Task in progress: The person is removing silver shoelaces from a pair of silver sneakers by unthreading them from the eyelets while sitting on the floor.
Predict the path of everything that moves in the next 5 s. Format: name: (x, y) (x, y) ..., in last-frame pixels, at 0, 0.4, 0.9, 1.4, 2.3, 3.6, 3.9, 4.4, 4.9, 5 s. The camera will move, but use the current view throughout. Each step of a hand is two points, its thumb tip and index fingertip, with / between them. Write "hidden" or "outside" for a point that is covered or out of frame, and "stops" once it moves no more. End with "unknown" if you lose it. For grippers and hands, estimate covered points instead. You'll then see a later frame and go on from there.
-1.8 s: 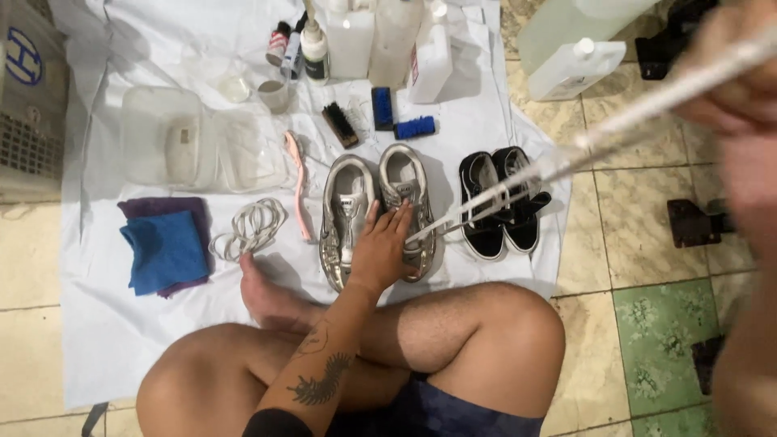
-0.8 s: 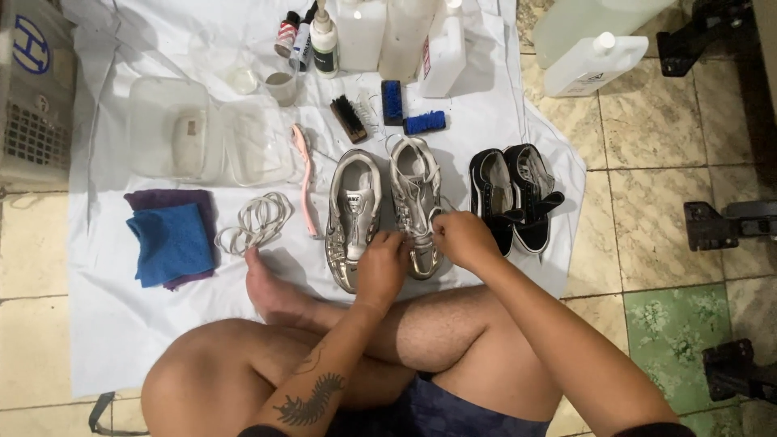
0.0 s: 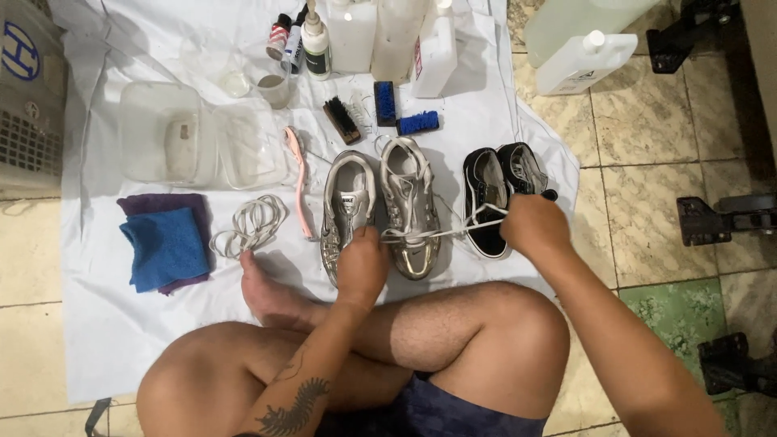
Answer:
silver shoelace: (443, 231) (452, 228) (426, 226) (421, 238) (398, 237) (385, 202) (383, 206) (421, 191) (507, 131) (564, 99)
left hand: (379, 243)/(375, 247) (359, 237)/(360, 240) (282, 230)/(283, 228) (369, 247)/(361, 237) (384, 261)/(384, 261) (381, 192)/(389, 203) (383, 195)/(390, 206) (363, 232)/(371, 243) (431, 211)/(438, 219) (390, 222)/(387, 236)
right hand: (513, 224)/(518, 221) (568, 220)/(577, 217) (569, 222)/(573, 225) (474, 236)/(477, 218) (425, 249)/(431, 250) (392, 200)/(396, 191) (394, 197)/(393, 191) (506, 130)/(492, 129) unknown

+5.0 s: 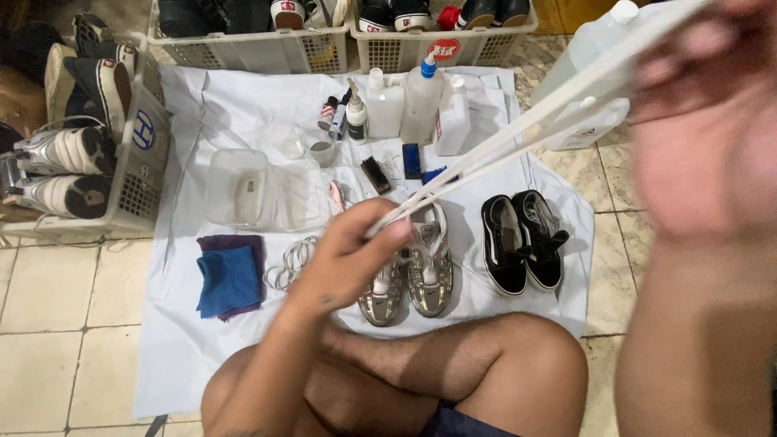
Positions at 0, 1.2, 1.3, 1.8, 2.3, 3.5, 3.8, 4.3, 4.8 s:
silver sneaker: (382, 289) (382, 289) (382, 289) (382, 289) (382, 289) (382, 289) (382, 289) (382, 289) (391, 232)
silver shoelace: (504, 146) (352, 310) (333, 323) (329, 302) (323, 311) (308, 252) (309, 257) (304, 246) (288, 263)
silver shoelace: (290, 262) (290, 262) (290, 262) (290, 262) (290, 262) (313, 252) (312, 258) (304, 248) (284, 268)
left hand: (408, 226)/(407, 239) (280, 328)/(247, 273) (332, 345)/(310, 287) (319, 308)/(345, 308) (313, 316)/(311, 306) (321, 271)/(290, 250) (304, 266)/(295, 264) (321, 248)/(300, 233) (371, 255)/(358, 261)
right hand: outside/(751, 9) (340, 328)/(351, 331) (337, 335)/(345, 331) (340, 382)/(339, 275) (331, 329)/(323, 327) (457, 285)/(457, 280) (452, 282)/(453, 280) (448, 280)/(450, 274) (439, 230)/(453, 208)

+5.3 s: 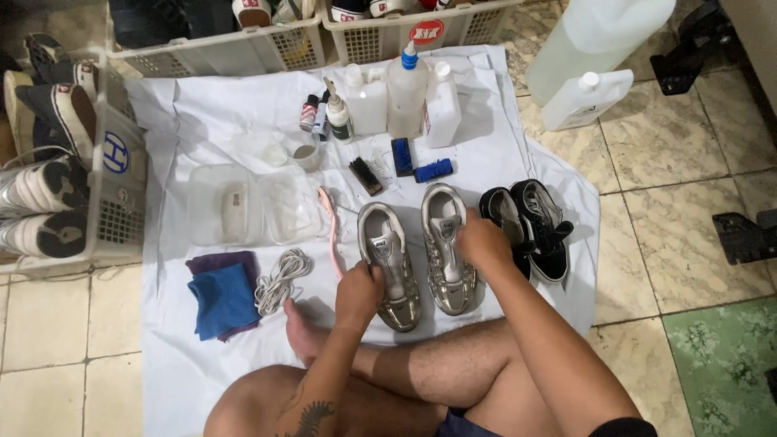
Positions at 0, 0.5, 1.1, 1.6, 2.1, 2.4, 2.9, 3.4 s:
silver sneaker: (448, 249) (450, 243) (488, 168) (497, 119) (498, 127) stops
left hand: (373, 267)/(369, 277) (366, 270)/(363, 276) (375, 265)/(365, 283) (375, 262)/(367, 277) (371, 265)/(368, 278) (372, 262)/(370, 277) (409, 317)/(362, 263) (400, 309)/(362, 263)
right hand: (461, 229)/(473, 212) (417, 235)/(429, 218) (484, 136)/(486, 139) (488, 107)/(492, 102) (391, 220)/(387, 211) (385, 263)/(384, 255) (398, 261)/(389, 254) (375, 294)/(366, 286)

